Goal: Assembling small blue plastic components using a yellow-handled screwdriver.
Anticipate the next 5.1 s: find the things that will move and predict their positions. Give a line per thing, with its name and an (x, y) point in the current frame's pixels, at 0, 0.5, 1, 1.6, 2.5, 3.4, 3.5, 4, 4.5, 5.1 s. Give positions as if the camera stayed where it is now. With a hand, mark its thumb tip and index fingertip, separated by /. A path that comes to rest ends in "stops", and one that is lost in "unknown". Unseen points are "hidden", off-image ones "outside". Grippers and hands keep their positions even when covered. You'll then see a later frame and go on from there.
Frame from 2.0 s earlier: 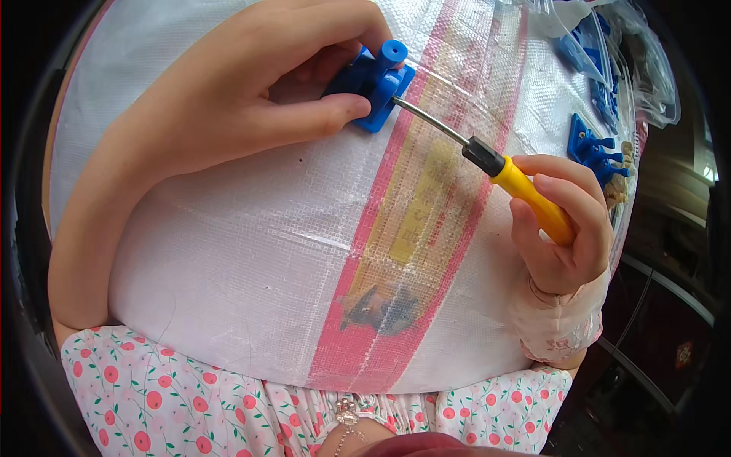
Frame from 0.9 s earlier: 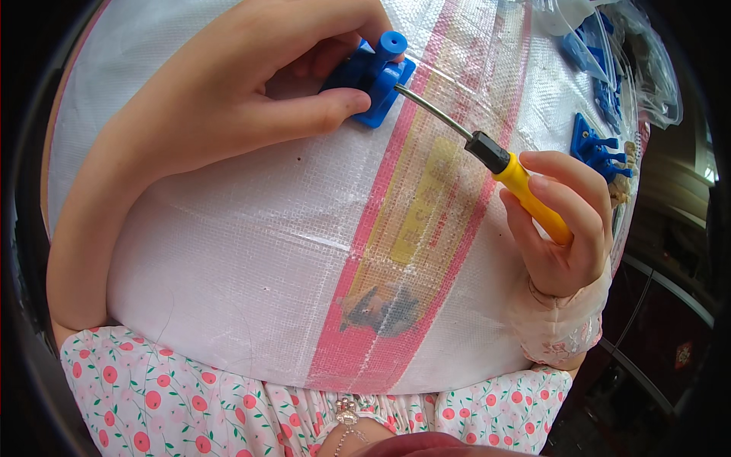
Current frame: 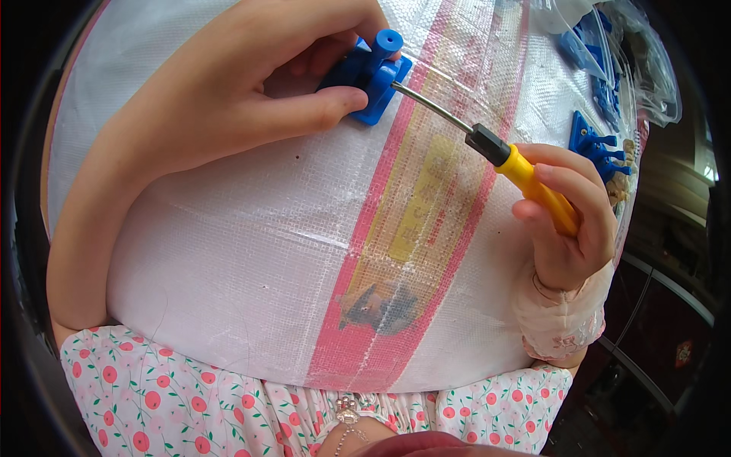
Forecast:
right hand: (502, 205)/(534, 165) (501, 191)/(525, 162) (508, 186)/(528, 161) (505, 188)/(527, 164) (501, 194)/(527, 167) (502, 189)/(526, 166) stops

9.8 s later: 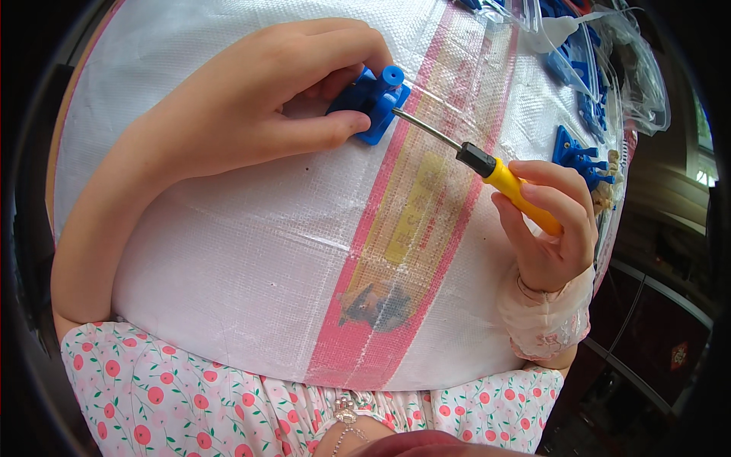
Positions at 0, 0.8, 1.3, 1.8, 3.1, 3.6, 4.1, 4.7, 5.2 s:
left hand: (336, 115)/(375, 86) (338, 118)/(375, 90) (338, 118)/(377, 88) (339, 117)/(376, 89) (367, 144)/(377, 100) (366, 143)/(375, 101) (366, 141)/(379, 98) (370, 143)/(382, 97) (368, 142)/(386, 96)
right hand: (492, 199)/(518, 179) (490, 203)/(517, 182) (494, 201)/(516, 184) (495, 202)/(507, 193) (492, 207)/(501, 195) (493, 209)/(494, 203) stops

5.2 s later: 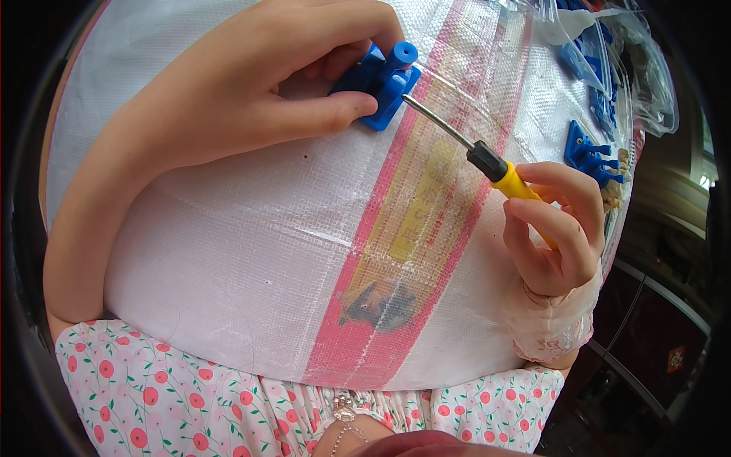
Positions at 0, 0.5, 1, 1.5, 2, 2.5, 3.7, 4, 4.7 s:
right hand: (504, 205)/(507, 199) (503, 204)/(507, 198) (502, 202)/(509, 195) (502, 200)/(518, 188) (502, 202)/(515, 192) (507, 201)/(520, 193) (505, 199)/(514, 190) (490, 197)/(506, 168) (499, 197)/(502, 164)

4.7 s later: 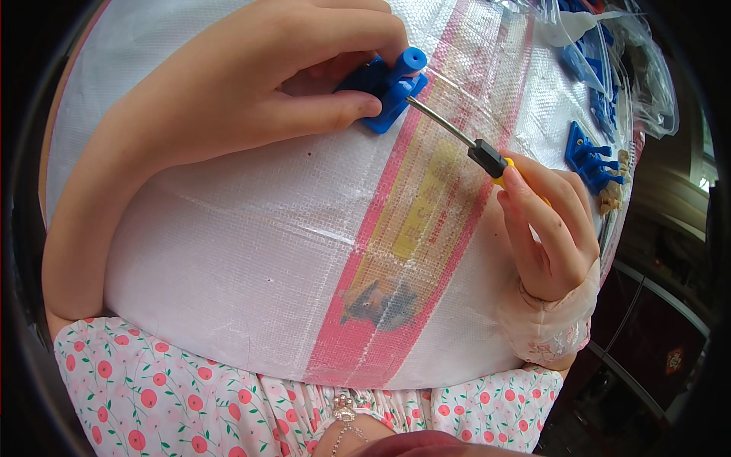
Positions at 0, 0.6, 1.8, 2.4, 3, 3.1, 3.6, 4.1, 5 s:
yellow-handled screwdriver: (488, 159) (489, 167) (490, 167) (486, 172) (486, 170) (483, 171) (479, 177) (487, 165) (488, 167)
left hand: (358, 122)/(384, 82) (364, 123)/(410, 79) (345, 114)/(390, 78) (350, 123)/(387, 80) (364, 125)/(391, 83) (362, 130)/(386, 86) (368, 139)/(390, 92) (383, 134)/(398, 86) (357, 126)/(386, 78)
right hand: (500, 198)/(503, 165) (504, 211)/(500, 174) (501, 199)/(506, 166) (491, 211)/(498, 185) (517, 196)/(509, 173) (512, 195)/(503, 163) (484, 224)/(506, 180) (508, 204)/(517, 171) (488, 198)/(504, 183)

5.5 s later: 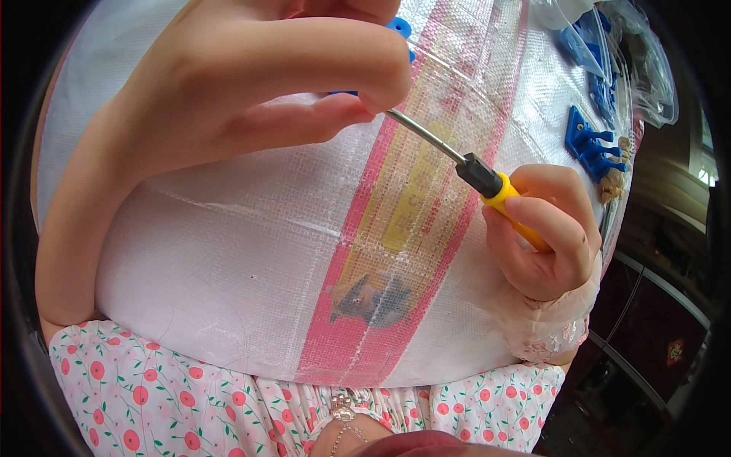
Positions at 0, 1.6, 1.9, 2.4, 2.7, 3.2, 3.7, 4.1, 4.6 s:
yellow-handled screwdriver: (480, 176) (470, 168) (478, 161) (486, 150) (482, 153) (478, 144) (476, 153) (475, 153) (483, 157)
blue plastic component with square base and post: (400, 31) (400, 31) (400, 31) (400, 31) (400, 31) (363, 67) (363, 76) (363, 75) (368, 81)
left hand: (338, 129)/(362, 114) (348, 42)/(317, 30) outside outside (351, 58)/(351, 30) (346, 114)/(383, 62) (343, 116)/(394, 73) (330, 96)/(393, 55) (345, 108)/(365, 64)
right hand: (481, 204)/(496, 193) (478, 200)/(486, 187) (478, 195)/(500, 178) (484, 191)/(505, 168) (482, 191)/(504, 167) (477, 191)/(501, 167) (477, 196)/(498, 163) (480, 191)/(497, 162) (482, 195)/(507, 161)

